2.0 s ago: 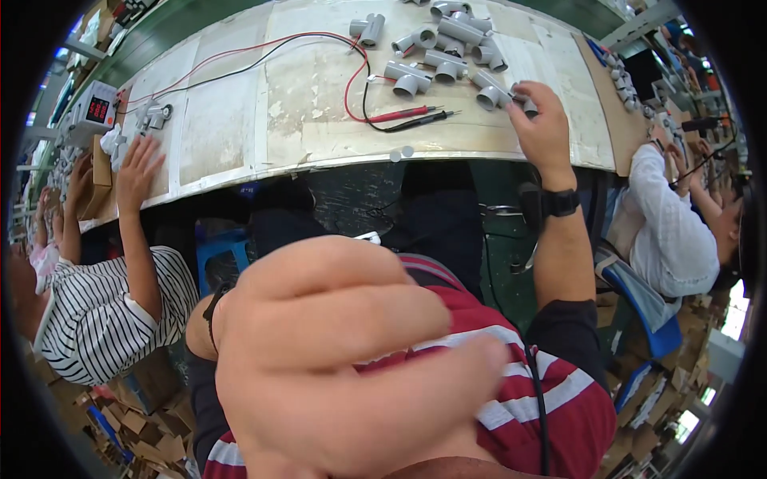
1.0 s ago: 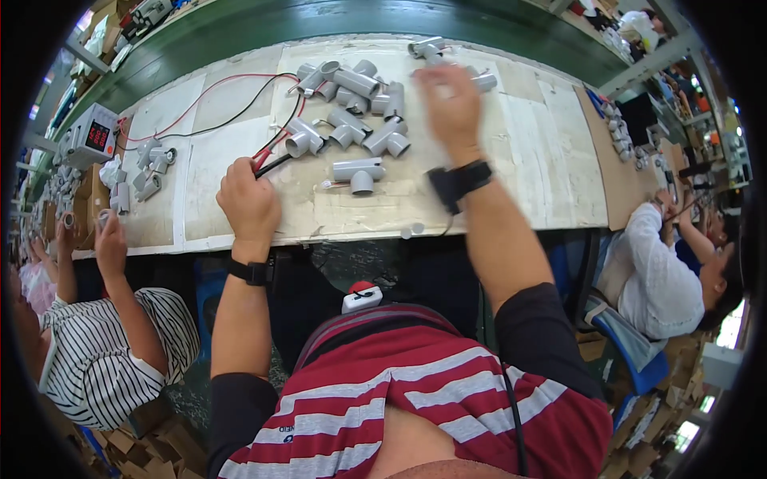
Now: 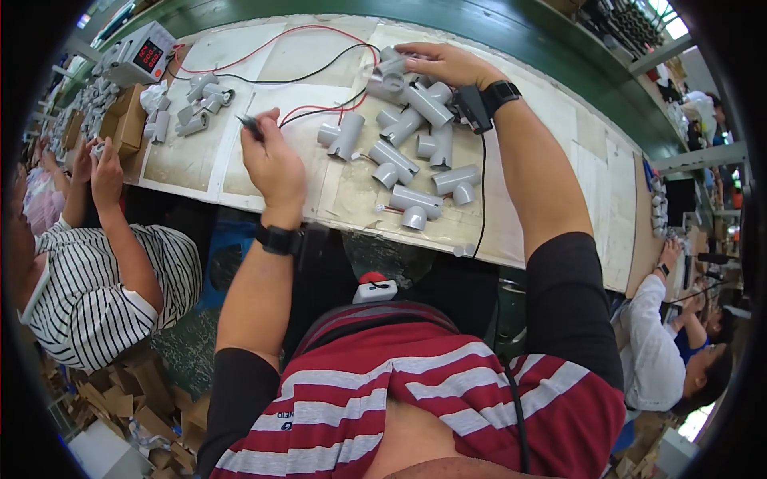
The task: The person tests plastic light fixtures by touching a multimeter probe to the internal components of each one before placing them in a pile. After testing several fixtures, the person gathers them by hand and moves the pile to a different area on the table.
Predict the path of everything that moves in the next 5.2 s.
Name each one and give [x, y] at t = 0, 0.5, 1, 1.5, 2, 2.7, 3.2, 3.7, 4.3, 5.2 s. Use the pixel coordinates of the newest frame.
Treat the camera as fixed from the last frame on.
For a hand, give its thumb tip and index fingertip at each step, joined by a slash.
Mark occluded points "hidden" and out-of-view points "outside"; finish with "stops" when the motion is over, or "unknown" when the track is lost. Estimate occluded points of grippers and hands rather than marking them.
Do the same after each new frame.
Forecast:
red and black test probes: [254, 125] [395, 152] [558, 212] [538, 183] [488, 207] [486, 186] [509, 187] [498, 178] [511, 189] [514, 187]
gray plastic light fixture: [415, 206] [415, 206] [415, 206] [415, 206] [415, 206] [415, 206] [415, 206] [415, 206] [415, 206] [425, 191]
left hand: [265, 115]/[269, 110] outside [557, 203]/[559, 195] [548, 189]/[567, 182] [510, 230]/[502, 222] [461, 230]/[478, 215] unknown
right hand: [408, 59]/[404, 46] [478, 128]/[484, 89] [572, 235]/[578, 216] [527, 209]/[526, 200] [478, 236]/[469, 230] [477, 203]/[483, 204] [501, 203]/[503, 206] [491, 185]/[492, 189] [501, 193]/[503, 194] [498, 189]/[502, 193]

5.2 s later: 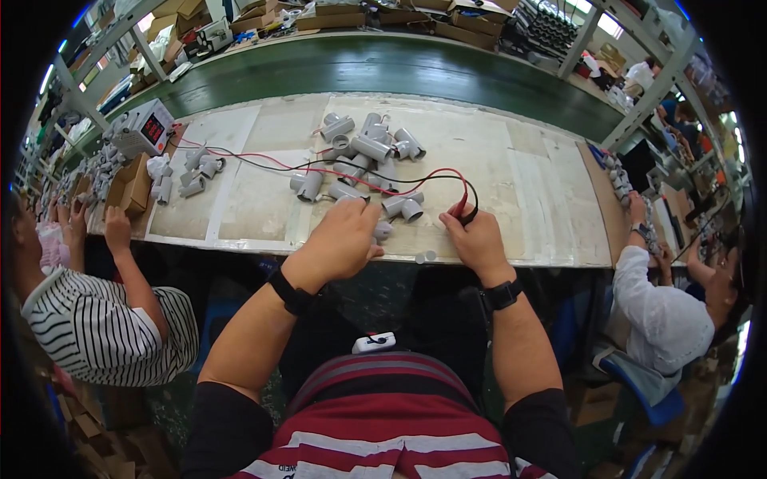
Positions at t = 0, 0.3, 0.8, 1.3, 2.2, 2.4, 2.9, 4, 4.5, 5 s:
red and black test probes: [461, 213] [464, 211] [410, 218] [366, 215] [371, 210] [358, 212] [351, 216] [348, 216] [351, 215] [355, 213]
gray plastic light fixture: [379, 230] [328, 216] [302, 237] [299, 236] [296, 237] [298, 240] [297, 241] [298, 241] [305, 235] [306, 229]
left hand: [374, 246]/[376, 213] [346, 225]/[329, 202] [323, 244]/[295, 228] [321, 239]/[290, 218] [313, 250]/[291, 217] [317, 253]/[295, 219] [318, 255]/[297, 219] [320, 255]/[296, 220] [324, 246]/[301, 224] [326, 242]/[308, 220]
right hand: [442, 215]/[448, 219] [444, 209]/[450, 216] [385, 216]/[385, 222] [337, 218]/[339, 221] [339, 220]/[346, 220] [329, 220]/[335, 220] [320, 227]/[328, 225] [321, 228]/[330, 228] [325, 227]/[334, 229] [328, 225]/[335, 224]

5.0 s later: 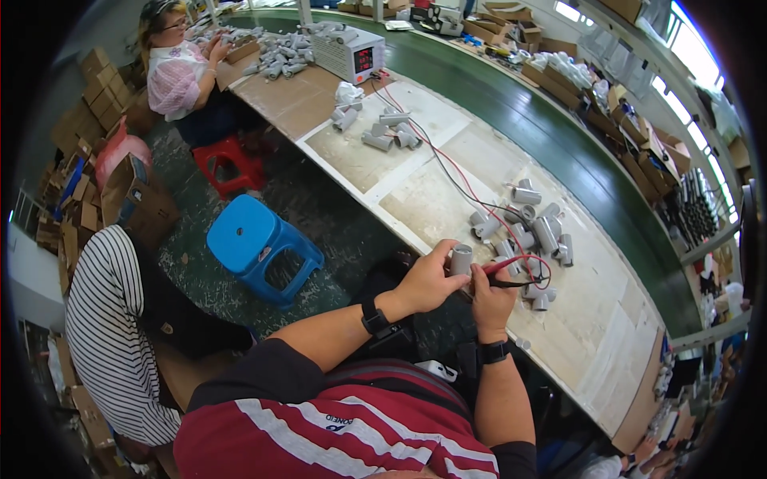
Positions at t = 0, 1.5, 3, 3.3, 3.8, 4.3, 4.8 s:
red and black test probes: [501, 274] [551, 304] [555, 290] [520, 263] [475, 254] stops
gray plastic light fixture: [460, 259] hidden [370, 151] stops
gray plastic light fixture: [484, 224] [484, 224] [436, 254] [424, 294] stops
left hand: [464, 278]/[461, 250] [263, 175]/[241, 132] [428, 268]/[432, 246] [410, 297]/[425, 288] [409, 289]/[426, 291] stops
right hand: [475, 267]/[480, 270] [534, 293]/[531, 302] [533, 272]/[533, 272] [489, 252]/[491, 253] [448, 253]/[452, 256] stops

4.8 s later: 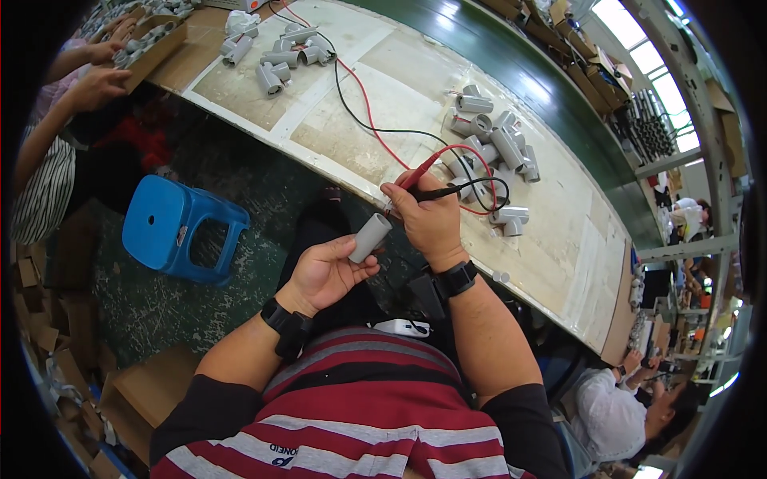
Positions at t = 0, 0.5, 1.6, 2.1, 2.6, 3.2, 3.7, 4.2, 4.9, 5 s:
red and black test probes: [423, 186] [424, 187] [590, 79] [574, 184] [558, 216] [541, 223] [464, 208] [447, 207] stops
gray plastic light fixture: [369, 237] [370, 238] [352, 209] [335, 99] stops
gray plastic light fixture: [461, 181] [461, 181] [461, 181] [461, 181] [469, 190] [418, 198] [379, 219] [379, 225] stops
left hand: [349, 237]/[374, 235] [350, 239]/[372, 237] [332, 218]/[345, 194] [401, 138]/[409, 105] [460, 183]/[484, 167] [438, 201]/[433, 173] [371, 212]/[369, 193] [357, 211]/[374, 209] [358, 215]/[383, 213] [357, 215]/[382, 213]
right hand: [387, 190]/[393, 191] [386, 190]/[392, 192] [549, 83]/[542, 89] [550, 173]/[544, 175] [537, 204]/[534, 204] [518, 210]/[515, 210] [432, 199]/[432, 200] [416, 202]/[419, 204] [410, 202]/[415, 203] [410, 203]/[416, 204]

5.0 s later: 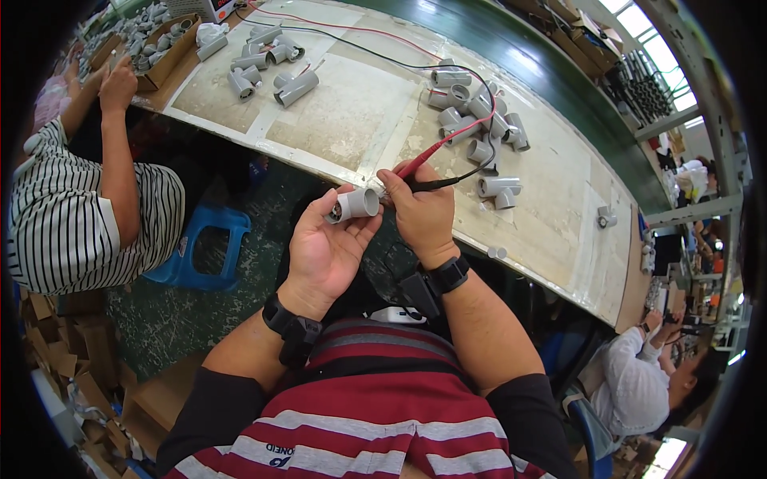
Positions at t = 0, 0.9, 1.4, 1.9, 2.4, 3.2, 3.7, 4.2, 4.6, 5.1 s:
red and black test probes: [419, 175] [418, 173] [418, 173] [422, 174] [549, 153] [534, 147] [416, 152] [409, 156] [411, 161] [409, 163]
gray plastic light fixture: [356, 204] [357, 204] [357, 204] [362, 200] [349, 140] [334, 67] stops
gray plastic light fixture: [449, 97] [449, 97] [449, 97] [449, 97] [449, 97] [389, 151] [356, 214] [359, 215] [365, 217] [365, 214]
left hand: [326, 192]/[354, 188] [327, 191]/[354, 187] [326, 191]/[355, 187] [333, 185]/[355, 178] [359, 73]/[364, 56] [382, 168]/[393, 141] [350, 226]/[355, 201] [352, 228]/[366, 207] [354, 225]/[371, 207] [356, 224]/[373, 206]
right hand: [381, 175]/[389, 176] [381, 173]/[388, 175] [380, 175]/[388, 175] [389, 173]/[396, 174] [522, 133]/[519, 135] [503, 128]/[502, 132] [381, 158]/[386, 162] [374, 165]/[380, 169] [378, 170]/[385, 172] [376, 172]/[384, 172]

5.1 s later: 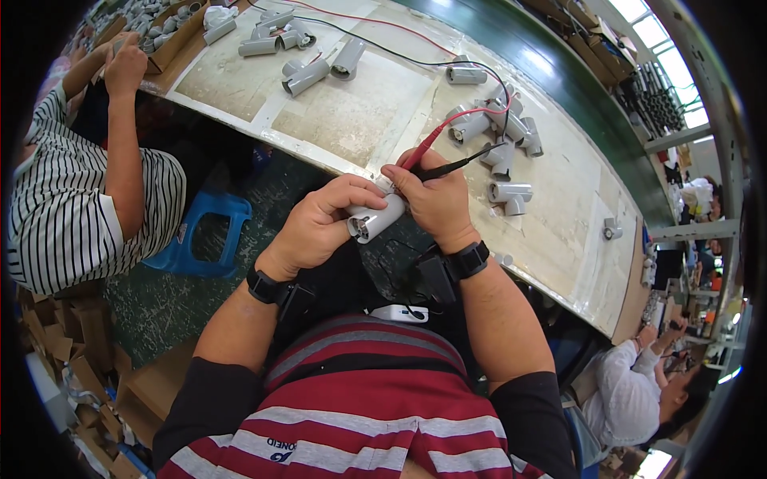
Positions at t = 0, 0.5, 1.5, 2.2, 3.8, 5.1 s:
red and black test probes: [422, 164] [417, 166] [419, 164] [498, 170] [450, 155] [441, 155]
gray plastic light fixture: [376, 217] [379, 219] [381, 216] [355, 141] [319, 73] [319, 73]
gray plastic light fixture: [467, 123] [467, 123] [467, 123] [467, 123] [393, 198] [397, 177]
left hand: [364, 224]/[384, 208] [370, 223]/[389, 208] [383, 220]/[395, 200] [330, 148]/[364, 123] [391, 219]/[397, 164] [400, 201]/[400, 142]
right hand: [387, 171]/[396, 171] [384, 173]/[392, 174] [386, 171]/[395, 171] [465, 160]/[469, 162] [418, 156]/[422, 162] [410, 155]/[418, 161]

